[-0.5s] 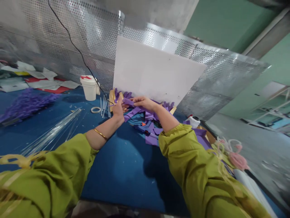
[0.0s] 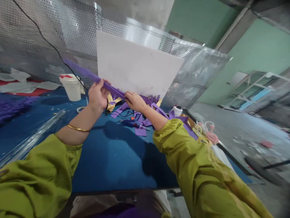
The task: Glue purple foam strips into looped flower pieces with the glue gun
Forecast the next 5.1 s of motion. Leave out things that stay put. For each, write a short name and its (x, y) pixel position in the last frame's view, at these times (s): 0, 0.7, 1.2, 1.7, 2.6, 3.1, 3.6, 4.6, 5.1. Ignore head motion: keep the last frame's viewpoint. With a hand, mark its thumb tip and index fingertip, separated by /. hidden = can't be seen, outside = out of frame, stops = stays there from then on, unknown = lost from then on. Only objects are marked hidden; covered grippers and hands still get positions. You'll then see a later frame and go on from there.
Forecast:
narrow purple foam strip: (112, 90) (158, 90) (203, 131) (197, 133) stops
wide purple foam strip: hidden hidden hidden (156, 108) (130, 50) (124, 130) (115, 133) (90, 144) (90, 147)
left hand: (104, 81)/(103, 81) (108, 84)/(108, 84) (114, 94)/(115, 92) unknown
right hand: (126, 99)/(123, 99) (174, 97)/(171, 99) (200, 134)/(197, 133) (157, 106)/(155, 104) (157, 56)/(158, 50) (146, 131)/(142, 129) (143, 135)/(143, 130) (134, 138)/(133, 136) (135, 135)/(138, 136)

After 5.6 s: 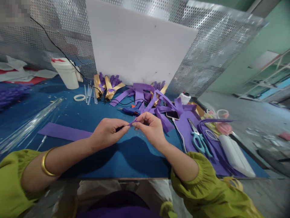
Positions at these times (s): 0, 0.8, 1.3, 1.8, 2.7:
wide purple foam strip: (82, 134) (81, 134) (80, 136) (78, 138) (77, 140)
left hand: (129, 127)/(130, 131) (127, 123)/(127, 126) (128, 124)/(129, 129) (130, 121)/(129, 129) (128, 124)/(126, 132)
right hand: (132, 123)/(137, 122) (134, 123)/(134, 123) (129, 126)/(130, 122) (135, 121)/(132, 122) (135, 120)/(134, 122)

